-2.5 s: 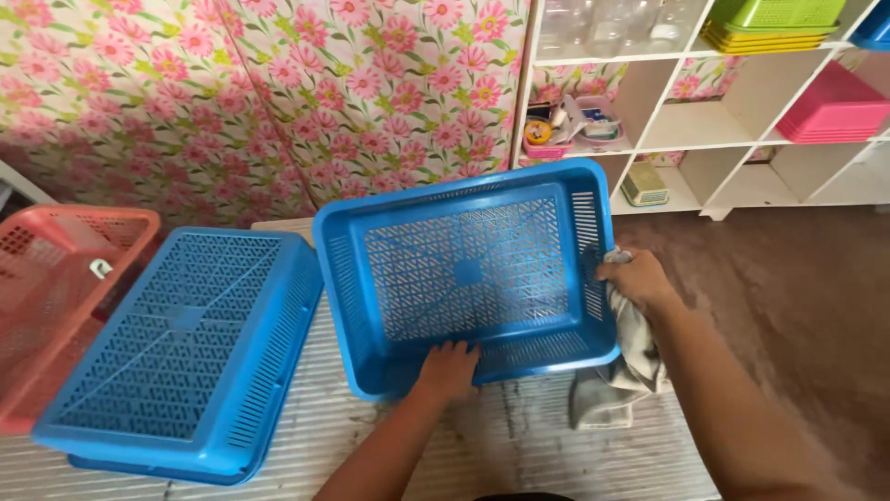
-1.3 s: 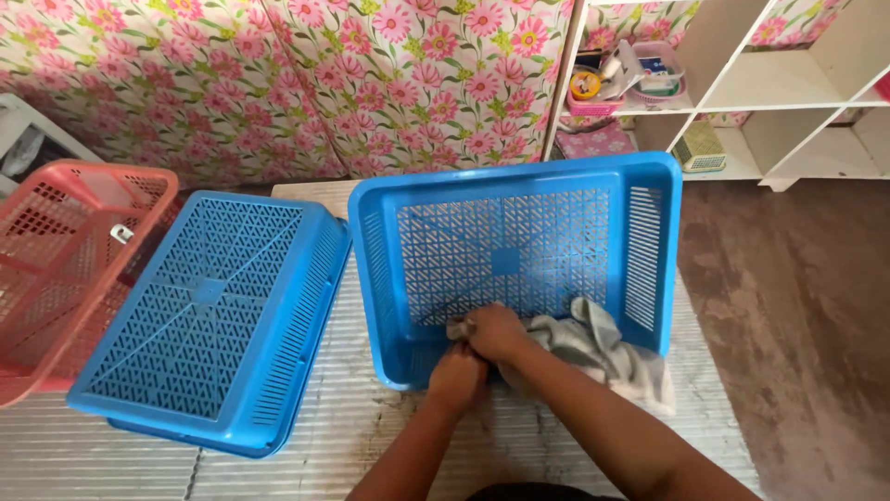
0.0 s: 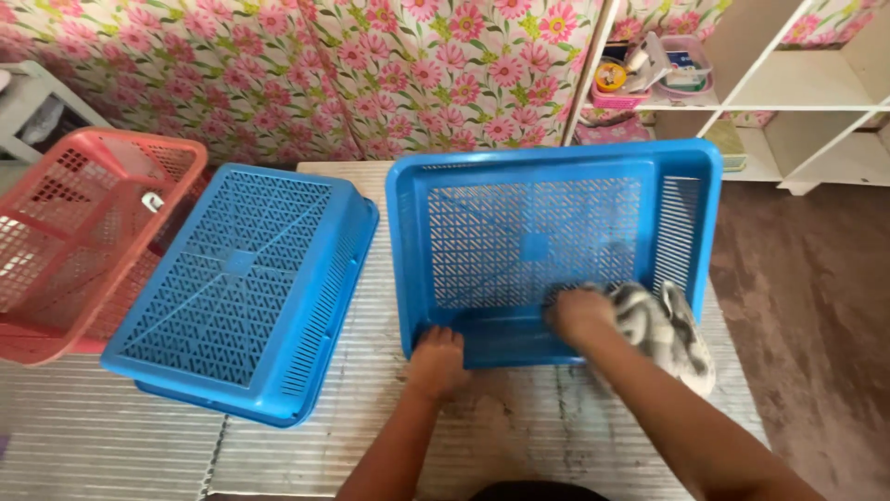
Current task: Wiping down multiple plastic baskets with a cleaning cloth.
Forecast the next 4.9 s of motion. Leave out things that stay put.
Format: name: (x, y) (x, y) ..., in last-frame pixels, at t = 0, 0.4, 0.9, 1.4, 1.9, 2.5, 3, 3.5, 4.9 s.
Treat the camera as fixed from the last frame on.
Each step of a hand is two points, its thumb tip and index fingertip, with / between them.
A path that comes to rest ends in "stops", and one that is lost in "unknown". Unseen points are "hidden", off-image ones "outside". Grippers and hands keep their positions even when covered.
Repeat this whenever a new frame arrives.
blue plastic basket: (538, 250) (538, 248) (542, 252) (522, 214) (489, 187) (464, 194) (463, 190) (522, 209) (535, 229)
grey and white checked cloth: (647, 331) (549, 333) (615, 343) (625, 289) (556, 248) (542, 254) (550, 251) (628, 237) (617, 346)
left hand: (468, 361)/(453, 343) (467, 354)/(462, 342) (459, 358)/(455, 337) (481, 342)/(479, 321) (523, 328)/(520, 309) (530, 329)/(524, 302) (551, 337)/(543, 303) (500, 363)/(494, 321) (511, 371)/(485, 335)
right hand: (555, 315)/(570, 317) (437, 320)/(449, 319) (527, 323)/(523, 311) (508, 311)/(495, 289) (483, 322)/(475, 282) (502, 322)/(525, 282) (538, 299)/(572, 276) (627, 288)/(658, 256) (551, 328)/(536, 323)

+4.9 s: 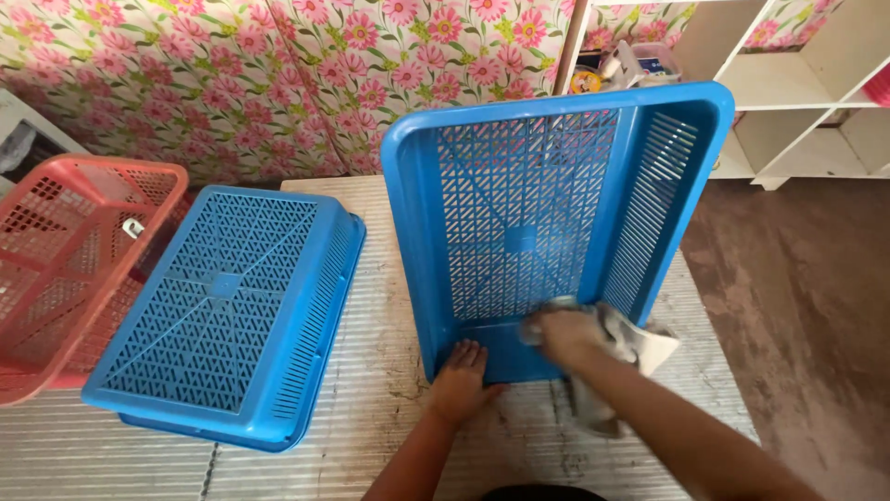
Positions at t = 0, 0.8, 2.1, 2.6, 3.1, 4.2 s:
blue plastic basket: (526, 239) (524, 233) (521, 267) (523, 283) (505, 290) (490, 307)
grey and white checked cloth: (612, 355) (624, 365) (631, 332) (653, 257) (634, 331) (585, 301)
left hand: (508, 383)/(481, 347) (507, 385)/(481, 348) (501, 308)/(489, 315) (541, 372)/(516, 359) (540, 383)/(519, 383) (476, 327)/(440, 271)
right hand: (546, 338)/(531, 334) (563, 343)/(553, 326) (593, 340)/(618, 295) (646, 290)/(643, 255) (535, 354)/(538, 312) (561, 317)/(558, 287)

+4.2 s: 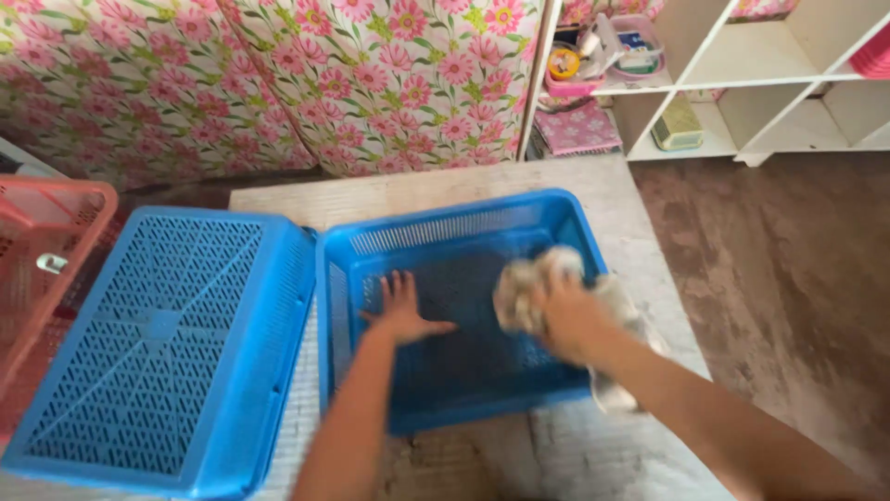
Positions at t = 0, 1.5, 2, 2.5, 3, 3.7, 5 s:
blue plastic basket: (466, 313) (477, 316) (482, 319) (488, 324) (501, 332) (503, 328) (501, 314)
grey and white checked cloth: (563, 306) (574, 303) (562, 323) (571, 320) (508, 294) (508, 296) (489, 304)
left hand: (452, 337)/(412, 278) (475, 342)/(427, 278) (476, 347)/(432, 278) (471, 336)/(438, 280) (432, 316)/(425, 282) (412, 298)/(421, 282) (377, 259)/(378, 256)
right hand: (539, 324)/(535, 292) (550, 271)/(541, 270) (524, 288)/(531, 276) (540, 348)/(534, 333) (446, 287)/(431, 262) (440, 324)/(433, 318) (458, 372)/(443, 372)

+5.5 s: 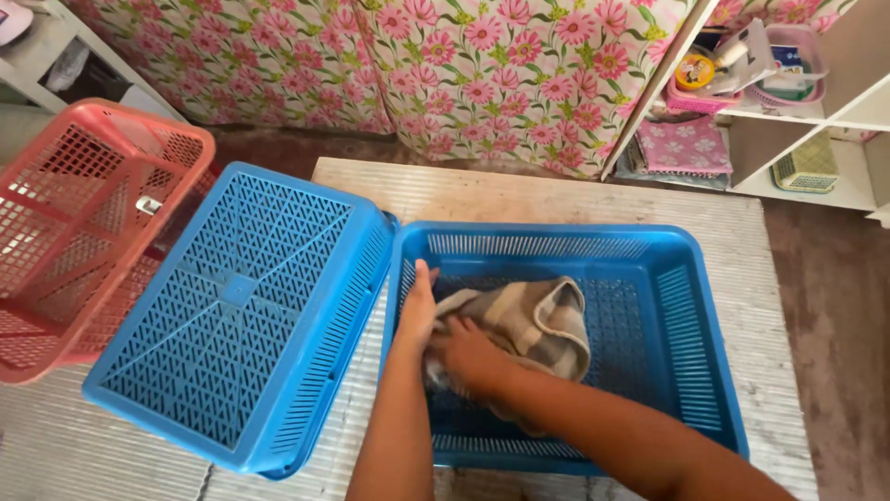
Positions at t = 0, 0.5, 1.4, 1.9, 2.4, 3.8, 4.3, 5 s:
blue plastic basket: (556, 348) (562, 357) (551, 355) (548, 355) (552, 366) (522, 362) (518, 372) (658, 242)
grey and white checked cloth: (521, 334) (538, 351) (567, 332) (562, 333) (605, 337) (818, 491) (702, 449) (728, 402)
left hand: (419, 268)/(438, 276) (448, 282)/(454, 288) (462, 278)/(446, 280) (460, 282)/(441, 274) (531, 344)/(510, 301) (617, 491)/(605, 471) outside/(582, 486) (570, 443)/(591, 429)
right hand: (447, 376)/(427, 358) (472, 419)/(460, 406) (496, 365)/(481, 348) (492, 360)/(477, 342) (522, 342)/(516, 318) outside (681, 395)/(696, 369) (736, 398)/(723, 382)

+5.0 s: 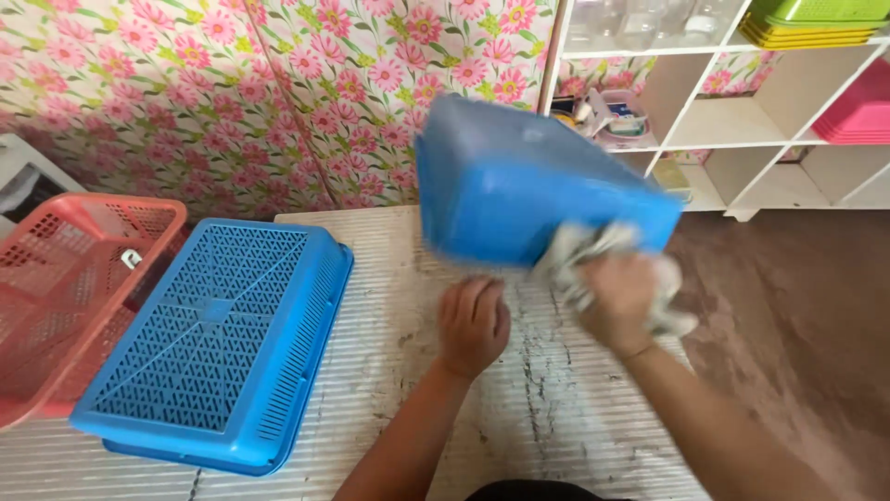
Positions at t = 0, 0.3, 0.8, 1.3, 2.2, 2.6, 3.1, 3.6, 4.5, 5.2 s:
blue plastic basket: (535, 181) (483, 254) (475, 263) stops
grey and white checked cloth: (605, 271) (562, 365) (603, 379) (625, 377) (626, 384) (632, 387) (656, 379) (663, 378) (648, 373) (646, 367)
left hand: (503, 297)/(509, 275) (465, 361)/(466, 363) (454, 378)/(450, 370) (458, 367)/(457, 360) (452, 374)/(450, 380) (482, 389)/(480, 391) (476, 383)/(475, 382) (456, 389)/(465, 377) (474, 388)/(467, 370) (469, 388)/(465, 378)
right hand: (608, 267)/(598, 260) (506, 365)/(504, 358) (622, 389)/(633, 354) (608, 378)/(611, 344) (555, 399)/(554, 357) (544, 384)/(549, 359) (562, 389)/(562, 354) (577, 378)/(575, 340) (553, 371)/(561, 347) (557, 378)/(547, 343)

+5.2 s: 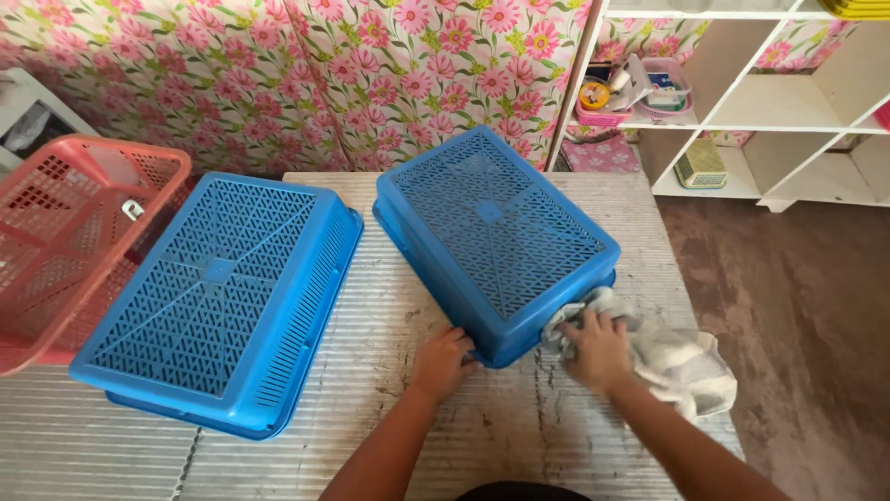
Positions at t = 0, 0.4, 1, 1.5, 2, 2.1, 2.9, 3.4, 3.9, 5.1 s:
blue plastic basket: (492, 237) (488, 234) (491, 238) (510, 265) (504, 261) (506, 260) (500, 257) (509, 242) (508, 251) (518, 241)
grey and white checked cloth: (661, 358) (612, 365) (687, 388) (697, 388) (703, 388) (699, 382) (670, 380) (683, 366) (621, 355) (658, 359)
left hand: (474, 364)/(470, 353) (473, 360)/(467, 348) (467, 315)/(465, 311) (507, 361)/(511, 351) (492, 354)/(496, 353) (493, 355)/(498, 355) (482, 354)/(493, 347) (455, 357)/(463, 344) (458, 360)/(459, 366) (456, 364)/(458, 355)
right hand: (565, 360)/(558, 324) (528, 392)/(511, 359) (601, 365)/(603, 336) (609, 360)/(625, 329) (615, 366)/(615, 334) (621, 364)/(624, 336) (558, 366)/(563, 339) (598, 318)/(609, 300) (520, 369)/(525, 338) (556, 347)/(571, 318)

